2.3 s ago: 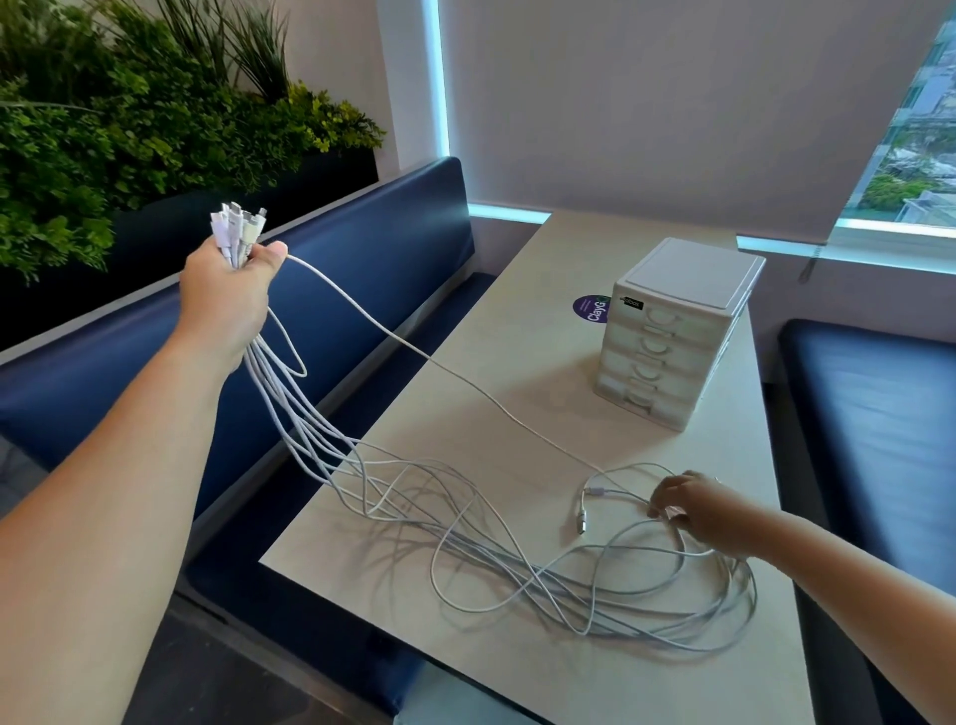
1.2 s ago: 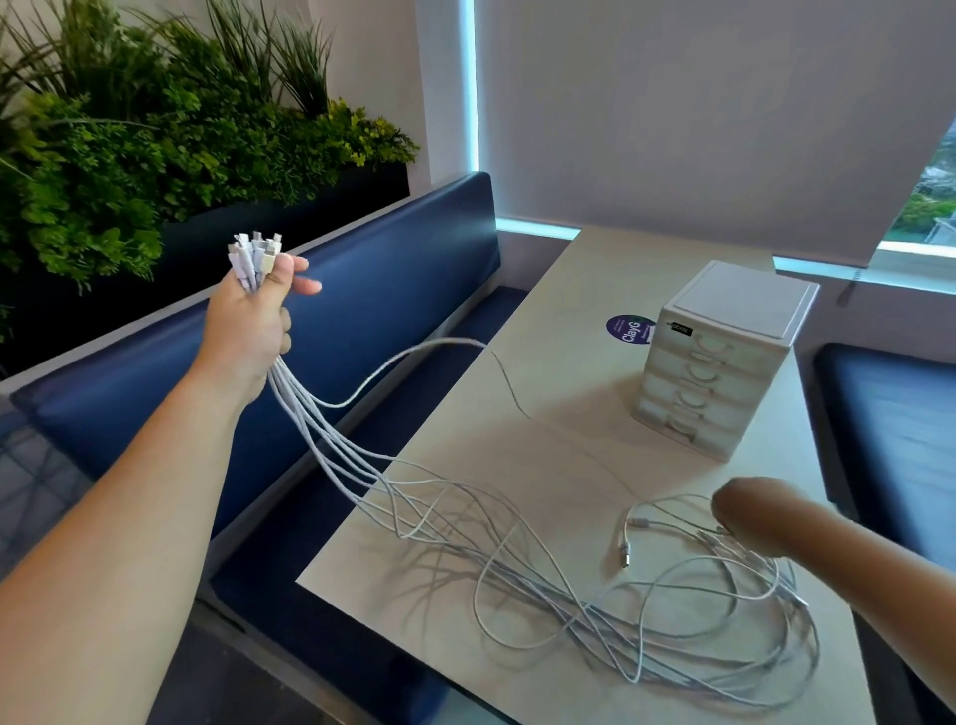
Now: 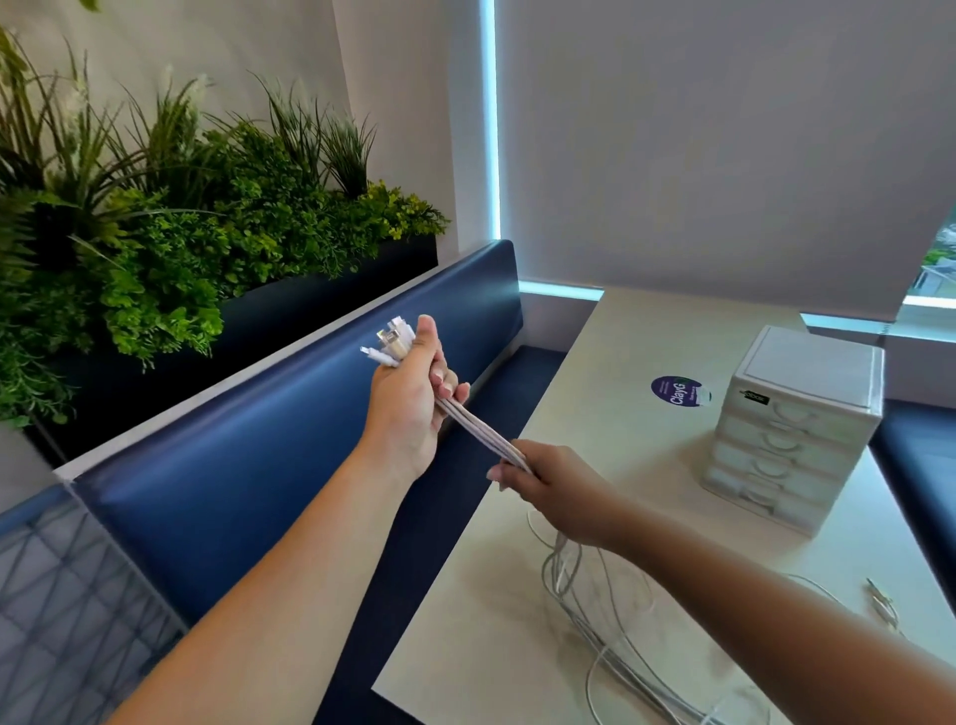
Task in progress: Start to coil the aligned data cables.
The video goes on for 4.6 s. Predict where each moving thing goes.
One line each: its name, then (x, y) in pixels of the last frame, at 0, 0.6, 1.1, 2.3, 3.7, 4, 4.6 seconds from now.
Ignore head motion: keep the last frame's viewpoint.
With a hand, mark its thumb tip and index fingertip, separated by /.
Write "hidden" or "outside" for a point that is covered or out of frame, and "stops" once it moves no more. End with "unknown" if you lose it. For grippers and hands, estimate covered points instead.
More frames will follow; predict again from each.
bundle of white data cables: (556, 568) (638, 591) (652, 648) (638, 487) (647, 540) (657, 516) (609, 549)
left hand: (428, 317)/(439, 355) (479, 437)/(480, 454) (473, 570)/(450, 567) (485, 464)/(459, 476) (502, 571)/(466, 599) (511, 572)/(469, 592) (470, 544)/(435, 566)
right hand: (487, 466)/(504, 486) (590, 493)/(628, 518) (582, 620)/(608, 607) (633, 491)/(658, 481) (680, 605)/(662, 498) (570, 607)/(537, 519) (635, 542)/(629, 543)

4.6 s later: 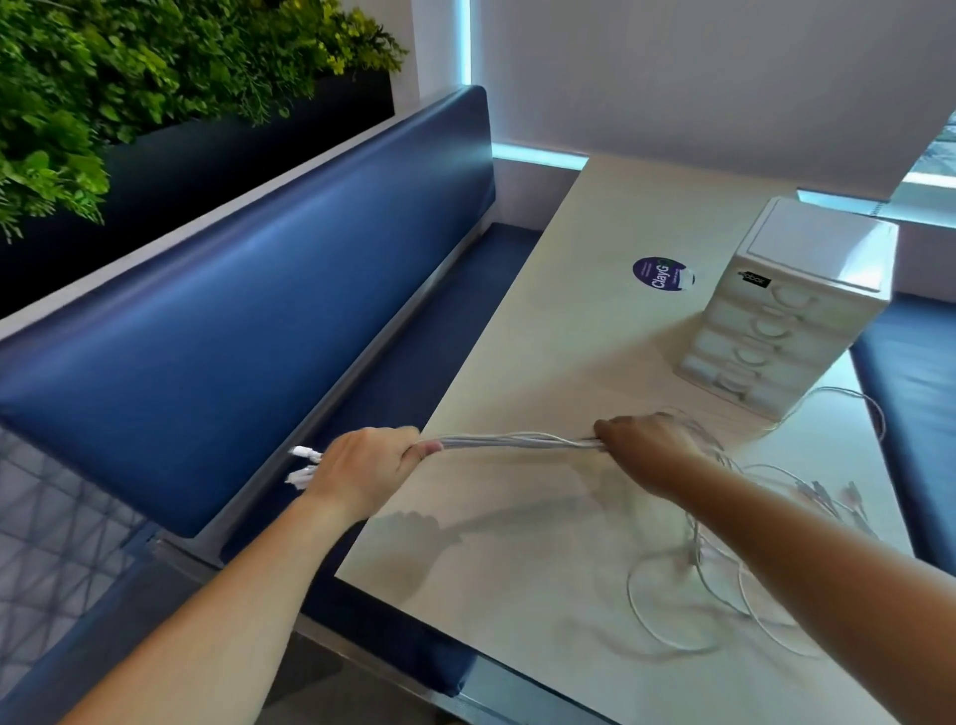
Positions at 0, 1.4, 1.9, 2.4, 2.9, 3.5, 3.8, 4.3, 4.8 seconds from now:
bundle of white data cables: (583, 442) (655, 443) (644, 430) (632, 385) (685, 365) (699, 328) (691, 346) (668, 388) (656, 391)
left hand: (433, 442)/(396, 464) (429, 437)/(414, 469) (439, 454)/(428, 425) (665, 387)/(603, 404) (612, 335)/(540, 352) (602, 283)/(524, 318) (584, 304)/(515, 340) (576, 386)/(512, 399) (557, 387)/(509, 409)
right hand: (609, 434)/(602, 434) (679, 439)/(693, 455) (668, 425)/(683, 442) (638, 406)/(651, 399) (725, 409)/(766, 417) (781, 388)/(811, 395) (777, 398)/(820, 417) (800, 396)/(843, 435) (769, 400)/(815, 433)

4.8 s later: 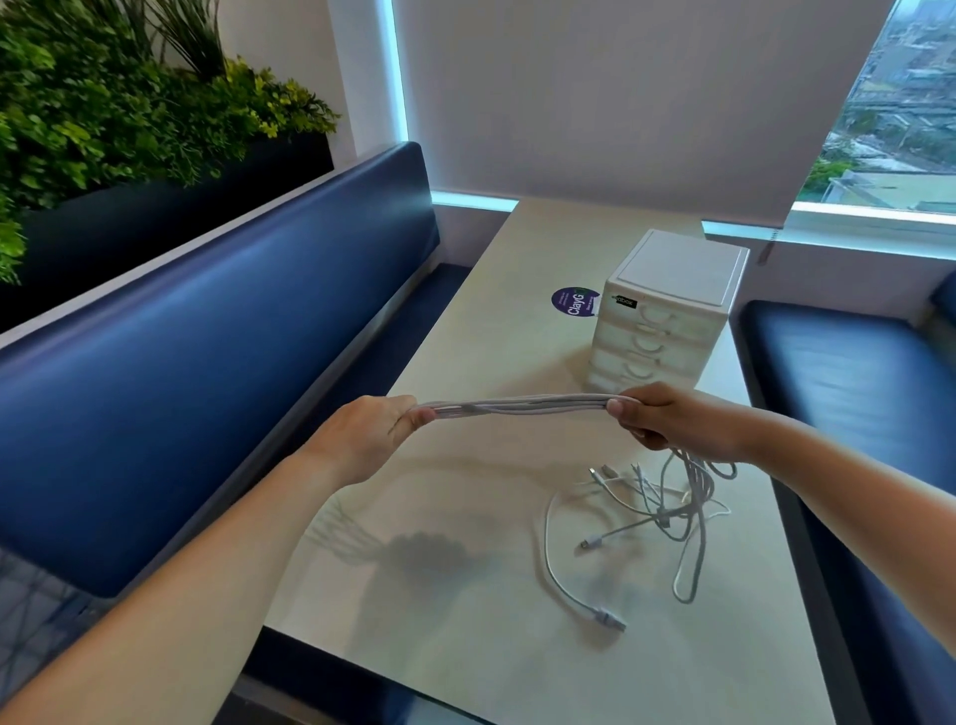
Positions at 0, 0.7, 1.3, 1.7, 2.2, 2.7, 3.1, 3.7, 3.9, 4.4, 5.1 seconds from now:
bundle of white data cables: (515, 404) (540, 381) (538, 354) (523, 355) (498, 340) (517, 366) (501, 349) (509, 350) (511, 356) (522, 368) (517, 412)
left hand: (431, 407)/(398, 432) (546, 377)/(504, 403) (520, 352)/(474, 385) (503, 347)/(456, 385) (482, 332)/(437, 375) (508, 360)/(466, 397) (480, 331)/(435, 369) (471, 322)/(429, 357) (472, 329)/(432, 363) (467, 336)/(423, 369) (438, 376)/(398, 411)
right hand: (603, 403)/(641, 428) (559, 413)/(577, 416) (600, 389)/(574, 352) (636, 365)/(629, 391) (639, 453)/(647, 442) (514, 395)/(516, 396) (557, 398)/(560, 407) (598, 416)/(647, 454) (604, 418)/(656, 447) (630, 439)/(638, 448) (660, 465)/(684, 491)

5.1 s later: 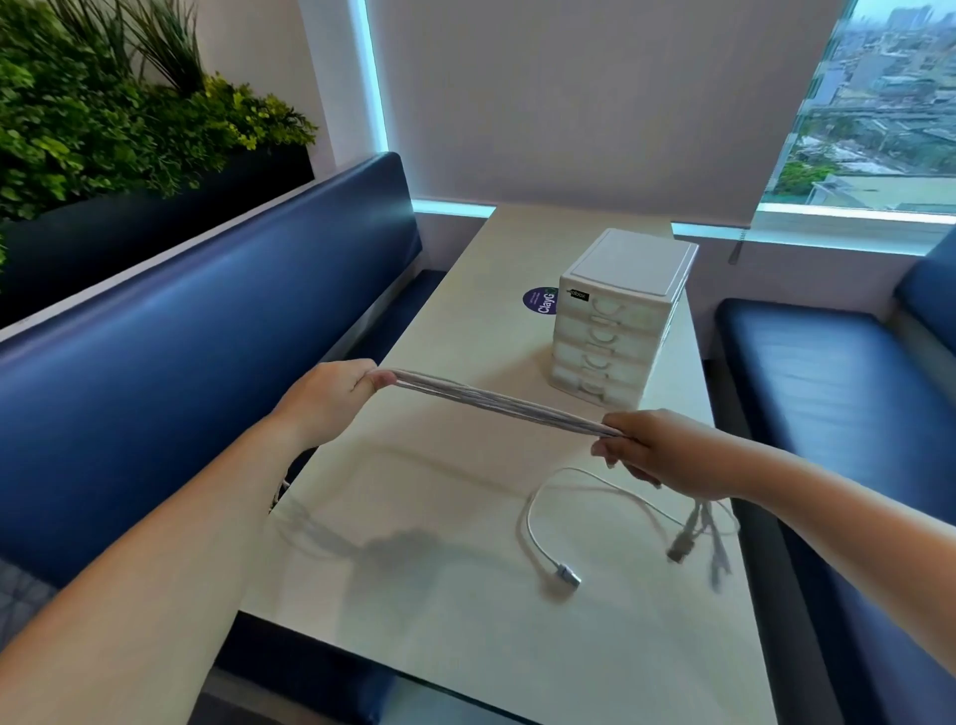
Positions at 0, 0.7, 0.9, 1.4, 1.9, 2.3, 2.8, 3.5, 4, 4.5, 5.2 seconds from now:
bundle of white data cables: (463, 395) (479, 440) (473, 446) (511, 301) (459, 273) (458, 297) (316, 343) (243, 288) (162, 186) (215, 194) (330, 329)
left hand: (390, 365)/(355, 399) (471, 482)/(445, 389) (595, 410)/(576, 399) (555, 299)/(478, 331) (513, 270)/(428, 292) (473, 270)/(404, 312) (430, 220)/(358, 261) (297, 97)/(233, 165) outside outside/(193, 17) (464, 180)/(470, 229)
right hand: (593, 439)/(613, 462) (591, 406)/(626, 422) (563, 375)/(593, 399) (561, 356)/(581, 361) (556, 371)/(565, 381) (565, 344)/(582, 358) (589, 371)/(607, 380) (626, 421)/(632, 435) (646, 413)/(658, 423) (636, 444)/(620, 404) (467, 211)/(444, 157)

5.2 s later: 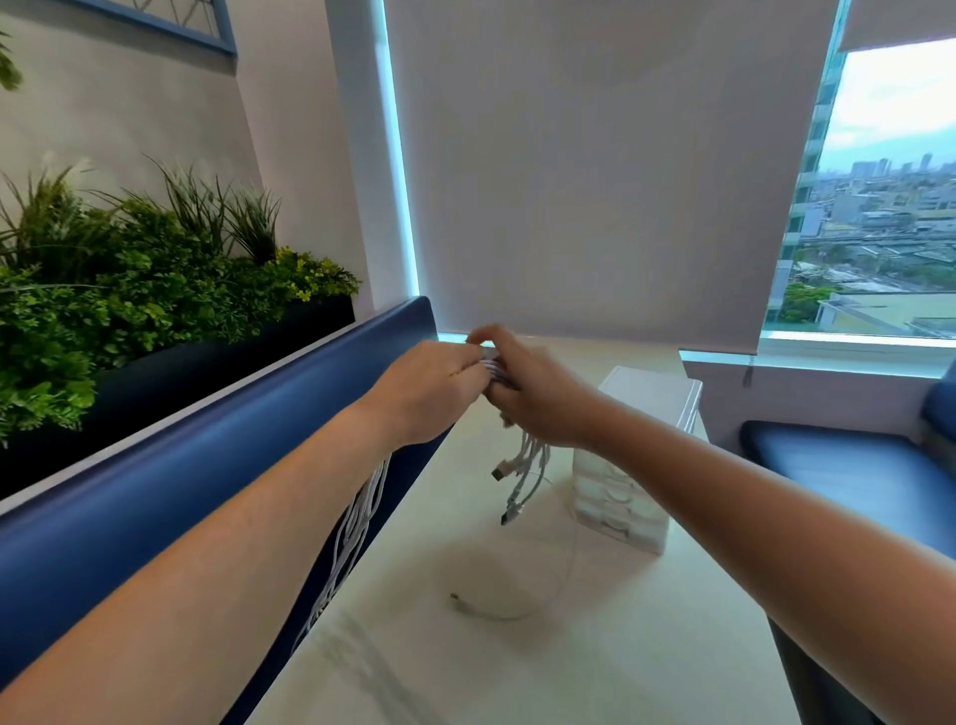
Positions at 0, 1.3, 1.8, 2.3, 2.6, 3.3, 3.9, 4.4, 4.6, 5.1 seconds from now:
bundle of white data cables: (373, 481) (484, 437) (455, 415) (486, 382) (494, 388) (620, 436) (672, 428) (609, 440) (606, 479) (530, 591)
left hand: (487, 360)/(492, 398) (330, 491)/(302, 521) (328, 397)/(304, 425) (423, 355)/(413, 385) (468, 372)/(458, 400) (447, 412)/(416, 438) (362, 481)/(336, 515) (376, 453)/(347, 477) (413, 468)/(353, 490) (401, 510)/(374, 523)
right hand: (490, 380)/(471, 339) (682, 376)/(688, 358) (686, 478)/(684, 476) (572, 487)/(576, 384) (494, 418)/(476, 339) (529, 358)/(520, 367) (612, 344)/(600, 353) (643, 448)/(636, 460) (626, 491)/(631, 485) (425, 549)/(413, 447)

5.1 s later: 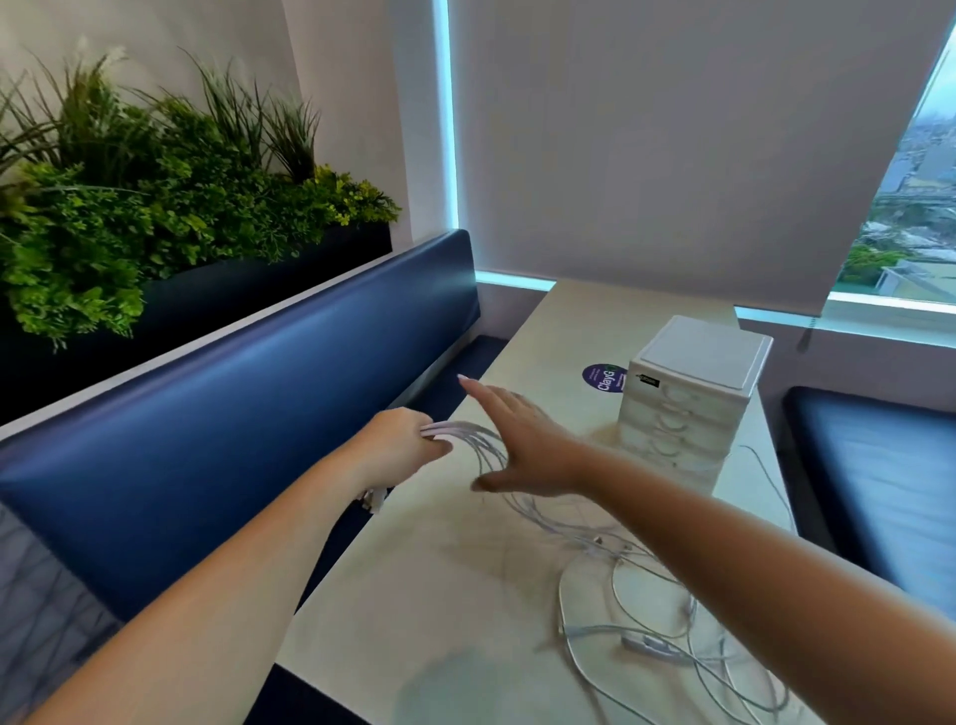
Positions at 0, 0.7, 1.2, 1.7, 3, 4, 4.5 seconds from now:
bundle of white data cables: (575, 532) (584, 491) (597, 507) (605, 510) (626, 560) (676, 550) (675, 523)
left hand: (446, 442)/(419, 452) (433, 439)/(389, 459) (406, 453)/(359, 460) (396, 446)/(357, 458) (448, 468)/(408, 488) (445, 466)/(422, 482) (447, 449)/(416, 485)
right hand: (470, 482)/(462, 379) (447, 437)/(483, 431) (469, 445)/(509, 440) (485, 442)/(520, 441) (464, 469)/(490, 465) (556, 465)/(578, 466) (565, 446)/(593, 447)

